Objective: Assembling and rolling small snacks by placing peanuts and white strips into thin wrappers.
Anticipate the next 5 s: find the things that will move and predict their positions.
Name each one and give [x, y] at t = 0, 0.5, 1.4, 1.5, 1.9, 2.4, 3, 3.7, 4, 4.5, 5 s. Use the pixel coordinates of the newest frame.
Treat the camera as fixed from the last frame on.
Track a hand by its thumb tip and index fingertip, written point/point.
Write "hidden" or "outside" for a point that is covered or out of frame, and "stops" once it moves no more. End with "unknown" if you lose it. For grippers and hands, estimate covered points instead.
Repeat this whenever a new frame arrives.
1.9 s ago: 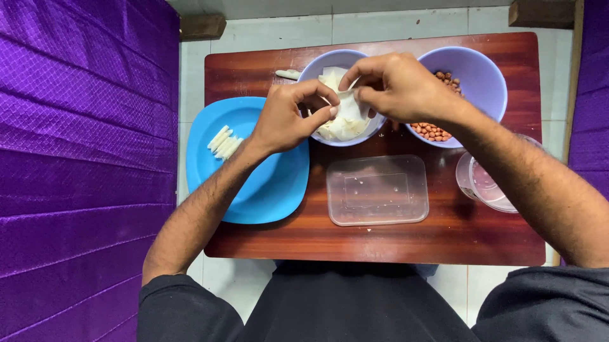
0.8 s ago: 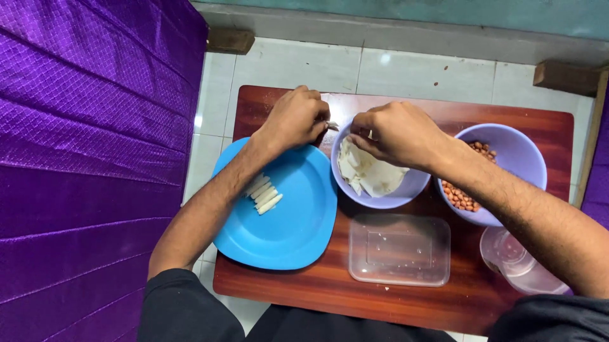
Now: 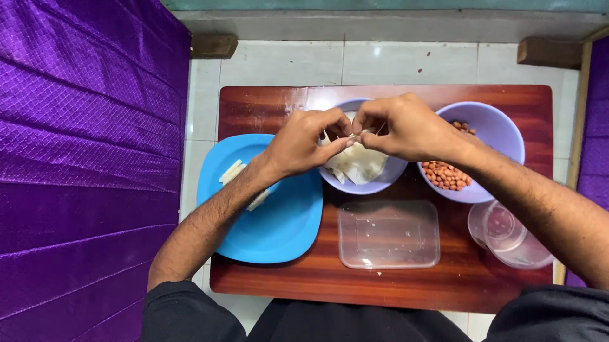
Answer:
thin white square wrapper: hidden [361, 120] [383, 141] [392, 151] [413, 194] [410, 250] [407, 243] [406, 220] [405, 224] [401, 230] [411, 235]
left hand: [349, 141]/[349, 133] [354, 165]/[358, 146] [362, 179]/[364, 140] [376, 177]/[380, 148] [411, 204]/[408, 201] [407, 246]/[418, 242] [394, 245]/[404, 242] [407, 242]/[408, 237] [407, 241]/[405, 229] [402, 239]/[401, 229] [403, 235]/[399, 217]
right hand: [363, 141]/[362, 136] [381, 122]/[382, 121] [393, 158]/[396, 155] [399, 165]/[400, 161] [413, 201]/[414, 191] [411, 254]/[401, 235] [413, 238]/[401, 234] [411, 231]/[408, 221] [410, 232]/[409, 214] [408, 234]/[406, 218] [408, 231]/[408, 212]

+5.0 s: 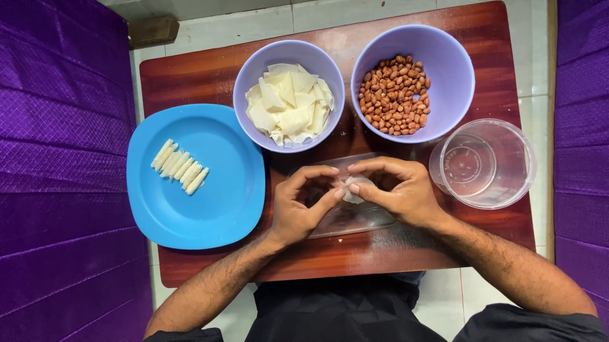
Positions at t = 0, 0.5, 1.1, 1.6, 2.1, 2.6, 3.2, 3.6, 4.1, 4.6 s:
thin white square wrapper: [355, 189] [356, 194] [350, 187] [345, 182] [351, 179] [358, 188] [353, 187] [350, 186] [350, 194] [342, 189]
left hand: [346, 190]/[339, 171] [350, 196]/[343, 172] [334, 186]/[333, 181] [333, 190]/[335, 187] [345, 200]/[341, 193] [352, 205]/[350, 197] [343, 201]/[341, 192] [342, 199]/[338, 190] [333, 186]/[339, 180] [347, 196]/[344, 177]
right hand: [352, 186]/[350, 165] [355, 177]/[350, 156] [364, 175]/[362, 157] [374, 181]/[366, 166] [358, 187]/[365, 157] [351, 201]/[356, 151] [364, 178]/[366, 160] [362, 179]/[358, 172] [361, 188]/[354, 185] [360, 186]/[354, 186]

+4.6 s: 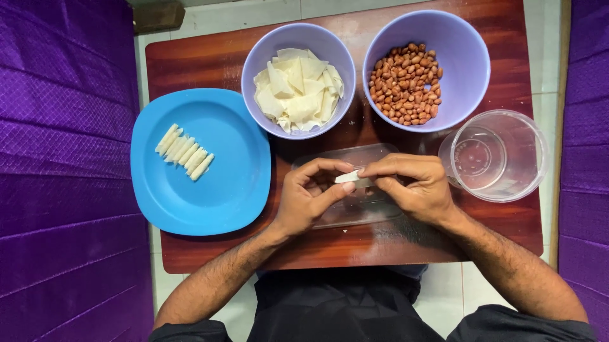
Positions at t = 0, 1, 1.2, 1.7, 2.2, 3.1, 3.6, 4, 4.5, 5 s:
left hand: [356, 185]/[353, 166] [349, 181]/[346, 166] [351, 182]/[347, 162] [346, 178]/[343, 164] [343, 175]/[340, 163] [347, 181]/[343, 169] [342, 180]/[338, 170] [347, 184]/[344, 172] stops
right hand: [369, 175]/[363, 175] [362, 178]/[359, 171] [364, 178]/[362, 171] [358, 178]/[353, 166] [366, 174]/[361, 168] [366, 176]/[360, 169] [381, 165]/[375, 156] [359, 180]/[354, 167] [375, 167]/[367, 162] [368, 167]/[362, 163]

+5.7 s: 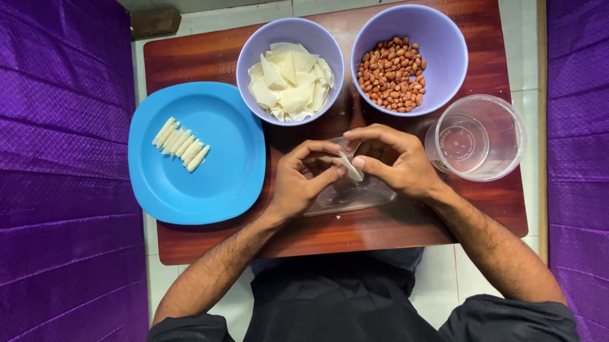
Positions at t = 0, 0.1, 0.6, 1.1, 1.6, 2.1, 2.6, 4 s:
thin white square wrapper: [350, 166] [347, 168] [348, 158] [347, 152] [350, 159] [351, 165] [348, 165] [347, 172]
left hand: [347, 168]/[339, 146] [346, 167]/[338, 144] [340, 166]/[330, 140] [339, 163]/[329, 137] [337, 162]/[329, 139] [340, 163]/[334, 142] [338, 161]/[333, 141] [340, 169]/[346, 171]
right hand: [354, 161]/[345, 134] [348, 167]/[339, 140] [353, 162]/[357, 157] [353, 158]/[352, 149] [346, 168]/[344, 143] [347, 169]/[343, 136] [348, 164]/[340, 137] [354, 166]/[339, 133]

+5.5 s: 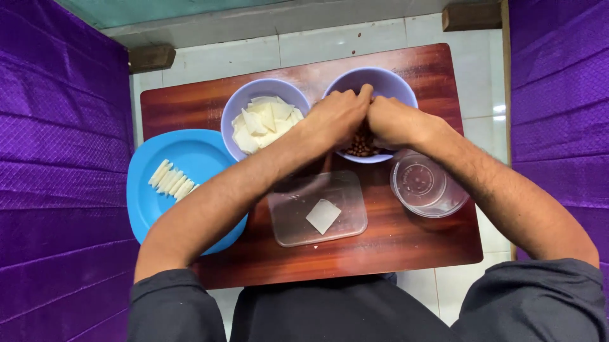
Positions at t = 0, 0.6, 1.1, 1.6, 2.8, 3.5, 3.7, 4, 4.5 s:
left hand: [347, 124]/[358, 105] [352, 108]/[364, 83] [351, 100]/[365, 84] [345, 91]/[357, 86] [356, 120]/[356, 116] [364, 111]/[359, 104] [371, 118]/[357, 90] [373, 109]/[357, 98] [349, 166]/[343, 165]
right hand: [371, 140]/[371, 126] [386, 114]/[384, 109] [387, 110]/[381, 109] [382, 121]/[378, 116] [390, 104]/[380, 105] [375, 114]/[384, 103] [365, 123]/[382, 111] [366, 94]/[368, 93] [349, 164]/[346, 142]

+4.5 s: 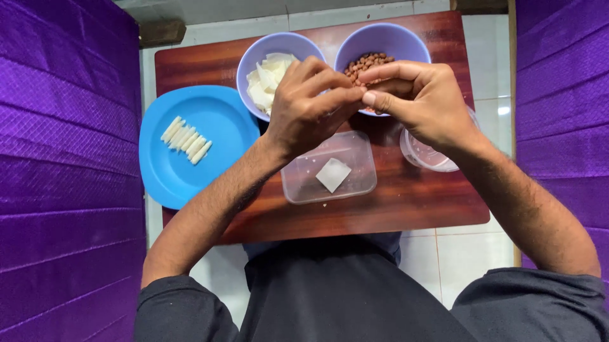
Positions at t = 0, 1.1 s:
thin white square wrapper: [333, 175] [333, 155]
left hand: [365, 95]/[360, 93] [325, 166]/[322, 168]
right hand: [364, 100]/[361, 80] [337, 167]/[334, 164]

